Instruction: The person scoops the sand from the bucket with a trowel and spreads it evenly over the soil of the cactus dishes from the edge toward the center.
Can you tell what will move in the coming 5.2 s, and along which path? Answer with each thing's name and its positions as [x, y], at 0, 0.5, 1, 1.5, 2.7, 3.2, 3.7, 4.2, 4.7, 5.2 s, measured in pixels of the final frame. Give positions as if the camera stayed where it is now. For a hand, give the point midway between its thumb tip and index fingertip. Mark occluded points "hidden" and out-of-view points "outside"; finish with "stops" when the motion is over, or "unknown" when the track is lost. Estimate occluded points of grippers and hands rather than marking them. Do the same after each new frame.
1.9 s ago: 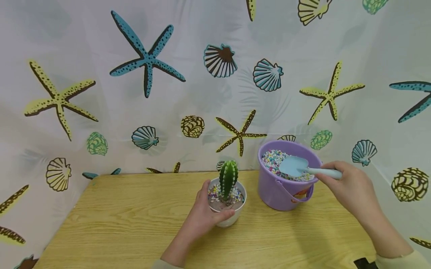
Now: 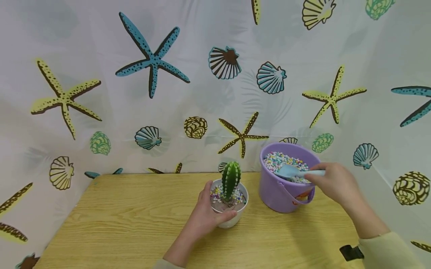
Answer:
light blue plastic trowel: [298, 173] [293, 171] [291, 170] [291, 170] [293, 166] [297, 167] [298, 168] [299, 169] [298, 172] [293, 175]
right hand: [286, 170] [279, 168] [278, 167] [279, 167] [283, 165] [286, 167] [289, 168] [291, 169] [290, 172] [286, 175]

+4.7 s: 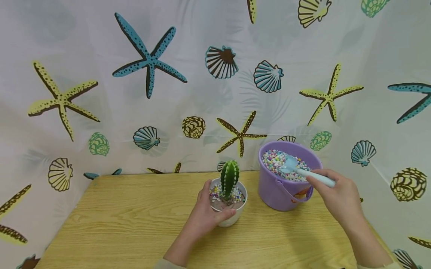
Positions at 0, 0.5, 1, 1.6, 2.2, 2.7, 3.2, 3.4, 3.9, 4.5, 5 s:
light blue plastic trowel: [296, 170] [291, 173] [284, 179] [278, 187] [272, 192] [268, 195] [264, 197] stops
right hand: [288, 170] [284, 173] [279, 179] [273, 187] [268, 191] [265, 193] [260, 194] [259, 195] stops

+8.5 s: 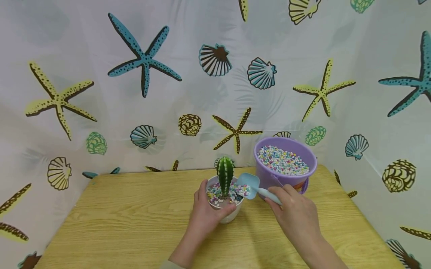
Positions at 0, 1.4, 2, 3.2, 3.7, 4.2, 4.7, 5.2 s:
light blue plastic trowel: [257, 189] [256, 188] [256, 187] [255, 187] [255, 186] [257, 185] [260, 184] [264, 179]
right hand: [250, 190] [249, 189] [249, 189] [249, 188] [250, 189] [253, 189] [257, 188] [262, 183]

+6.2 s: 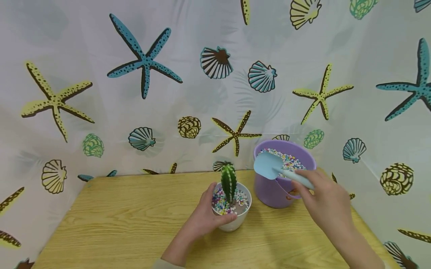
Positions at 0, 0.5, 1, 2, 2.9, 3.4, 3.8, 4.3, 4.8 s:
light blue plastic trowel: [278, 170] [289, 166] [299, 166] [305, 172] [299, 172] [295, 169] [293, 168] [292, 164] [290, 163]
right hand: [274, 174] [285, 169] [291, 166] [295, 168] [288, 167] [283, 167] [280, 165] [278, 162] [278, 161]

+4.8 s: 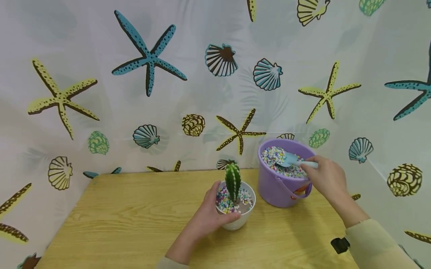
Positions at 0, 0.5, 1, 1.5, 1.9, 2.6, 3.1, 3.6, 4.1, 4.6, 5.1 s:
right hand: [283, 160] [282, 161] [281, 161] [276, 159] [277, 159] [280, 159] [284, 160] [287, 162] [289, 162] [290, 165] [290, 166]

